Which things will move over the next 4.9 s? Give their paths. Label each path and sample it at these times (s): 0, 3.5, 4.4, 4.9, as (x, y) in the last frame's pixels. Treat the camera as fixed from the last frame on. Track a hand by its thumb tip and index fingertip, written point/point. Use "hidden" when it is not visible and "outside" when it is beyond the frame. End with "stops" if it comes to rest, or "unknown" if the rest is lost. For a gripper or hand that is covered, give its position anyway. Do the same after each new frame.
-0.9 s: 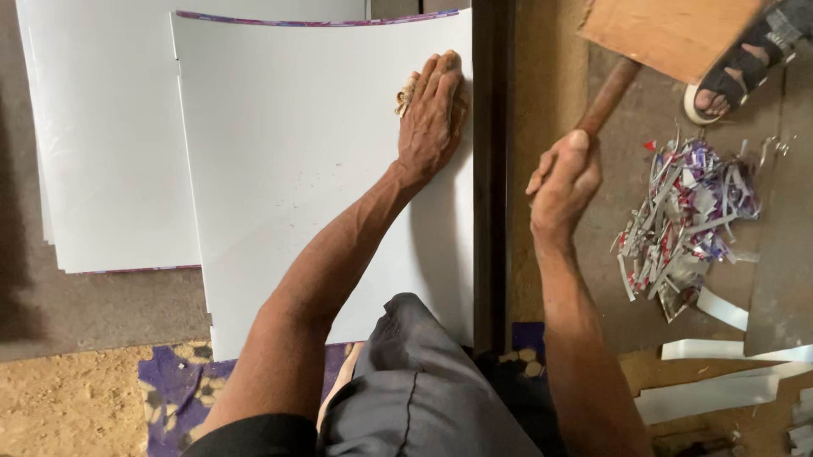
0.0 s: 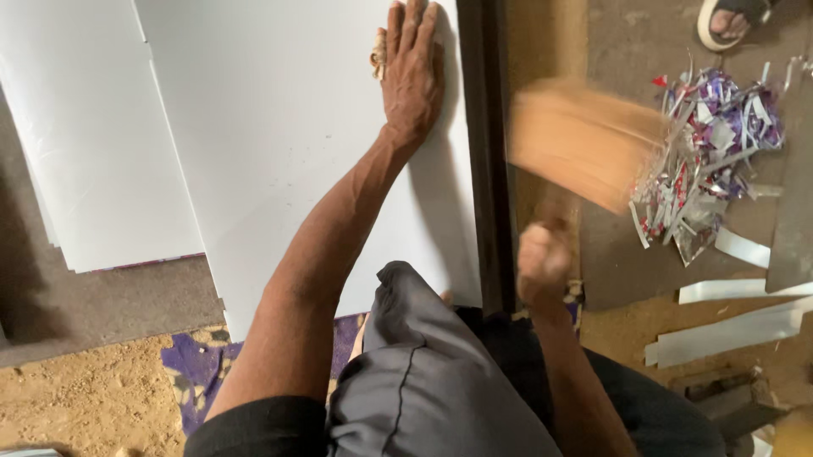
wooden mallet: (582, 150) (675, 86) (514, 92) (509, 144)
floral metal sheet with white back: (311, 146) (322, 158) (316, 151) (334, 144)
left hand: (432, 40)/outside (440, 52)/(439, 41) (439, 75)/(438, 37) (330, 295)/(367, 274)
right hand: (565, 219)/(542, 236) (633, 165)/(582, 170) (512, 171)/(500, 203) (483, 267)/(481, 267)

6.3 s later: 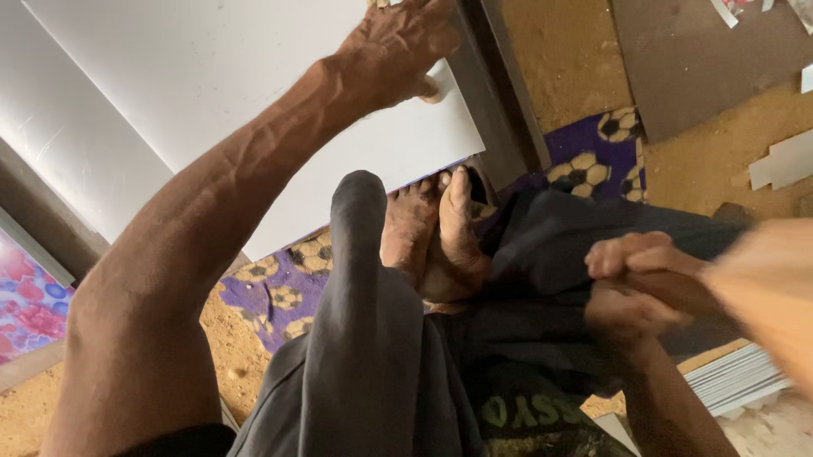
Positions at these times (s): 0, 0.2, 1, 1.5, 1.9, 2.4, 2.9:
wooden mallet: (762, 298) (585, 109) (698, 125) (723, 273) (684, 121) outside outside
floral metal sheet with white back: (273, 83) (258, 81) (254, 77) (264, 78) (262, 68) (247, 35) (261, 15)
left hand: (433, 98)/(453, 46) (435, 88)/(448, 38) (431, 95)/(448, 48) (436, 99)/(452, 50) (441, 115)/(457, 65) (444, 58)/outside outside
right hand: (629, 270)/(609, 236) (583, 216)/(586, 204) (602, 232)/(595, 233) (599, 256)/(590, 236) (618, 242)/(585, 247) (623, 137)/(606, 113) outside/(481, 12)

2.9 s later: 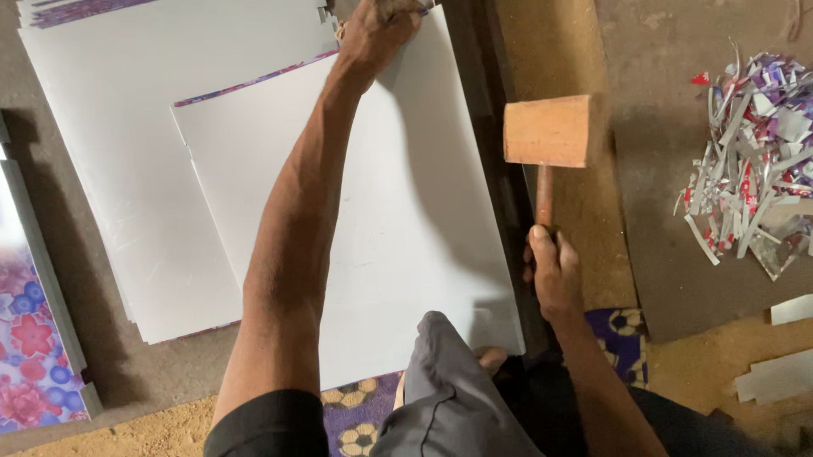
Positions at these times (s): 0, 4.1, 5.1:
wooden mallet: (547, 140) (579, 269) (722, 142)
floral metal sheet with white back: (356, 203) hidden (340, 208)
right hand: (539, 229)/(529, 243) (567, 336)/(565, 329) (582, 228)/(558, 238)

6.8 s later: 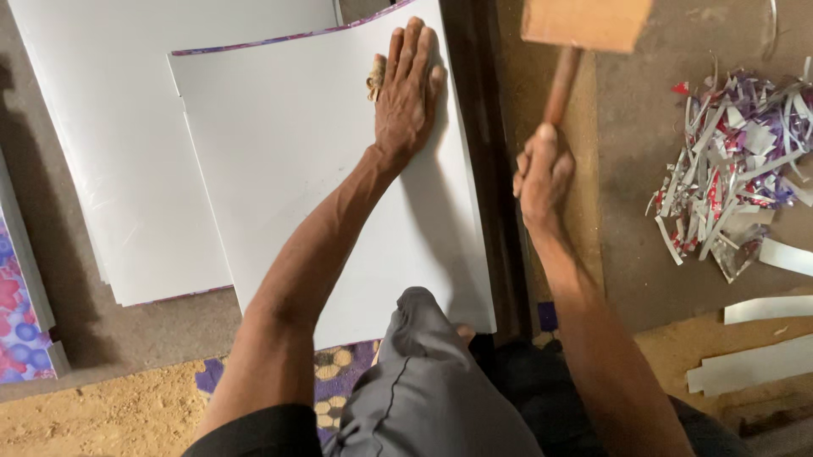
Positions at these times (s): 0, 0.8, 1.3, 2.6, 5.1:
wooden mallet: (582, 28) (589, 192) (528, 292) (590, 253) (567, 156)
floral metal sheet with white back: (340, 178) (341, 189) (335, 217) (343, 239) (342, 206)
left hand: (444, 73)/(429, 25) (472, 263)/(454, 176) (471, 260)/(457, 178) (475, 296)/(467, 217) (451, 128)/(446, 110)
right hand: (545, 124)/(530, 152) (574, 299)/(558, 304) (576, 389)/(562, 390) (589, 339)/(571, 339) (565, 236)/(539, 252)

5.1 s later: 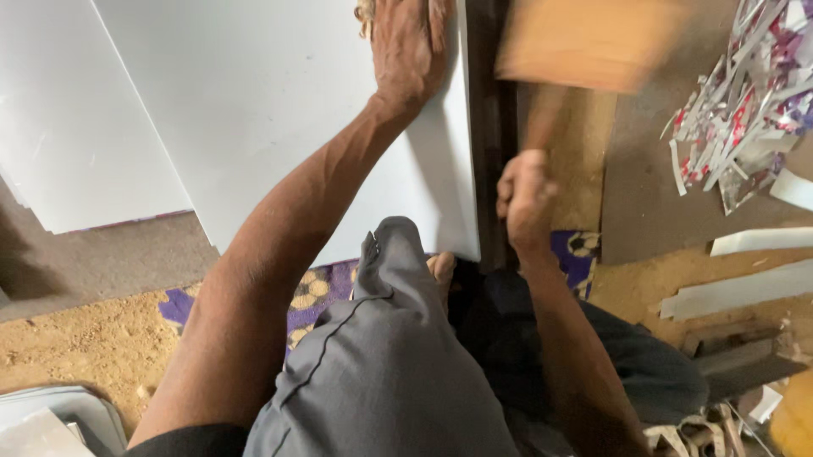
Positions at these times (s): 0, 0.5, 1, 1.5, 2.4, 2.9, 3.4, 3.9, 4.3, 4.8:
wooden mallet: (582, 44) outside outside outside (507, 87) stops
floral metal sheet with white back: (299, 108) (293, 106) (293, 88) (280, 78) hidden (88, 399) (126, 443) (150, 421) (182, 415) (135, 167)
left hand: (436, 1)/outside outside outside outside unknown
right hand: (565, 151)/(532, 169) (586, 87)/(539, 114) (558, 15)/(521, 60) outside/(511, 42) (463, 132)/(504, 66) (442, 247)/(475, 198) (490, 292)/(502, 270) (481, 305)/(474, 305) (440, 287)/(442, 267) (391, 174)/(413, 157)

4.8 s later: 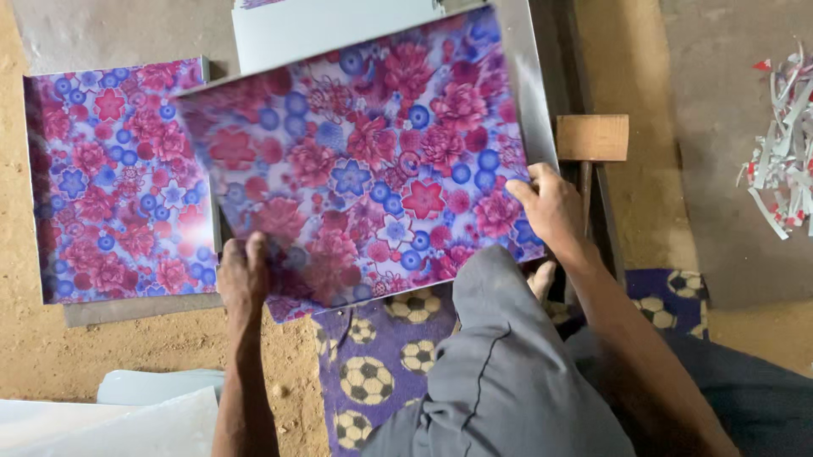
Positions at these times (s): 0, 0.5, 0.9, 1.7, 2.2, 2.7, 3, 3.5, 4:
floral metal sheet with white back: (362, 171) (383, 183) (383, 187) (381, 173) (62, 177) (145, 195) (127, 206) (128, 173) (128, 173)
white notched metal sheet: (330, 28) (330, 28) (330, 28) (330, 28) (330, 28) (330, 28) (330, 28) (330, 28) (354, 108)
left hand: (258, 242)/(252, 255) (367, 303)/(361, 293) (381, 304)/(374, 300) (349, 267)/(347, 244) (29, 179)/outside (231, 194)/(212, 190) (215, 188)/(190, 185) (287, 222)/(269, 223) (266, 228)/(262, 226)
right hand: (511, 191)/(525, 184) (514, 219)/(518, 210) (508, 226)/(524, 211) (562, 164)/(552, 165) (550, 204)/(573, 192) (548, 206)/(562, 200) (545, 205)/(562, 190) (456, 215)/(473, 194) (463, 203)/(465, 202)

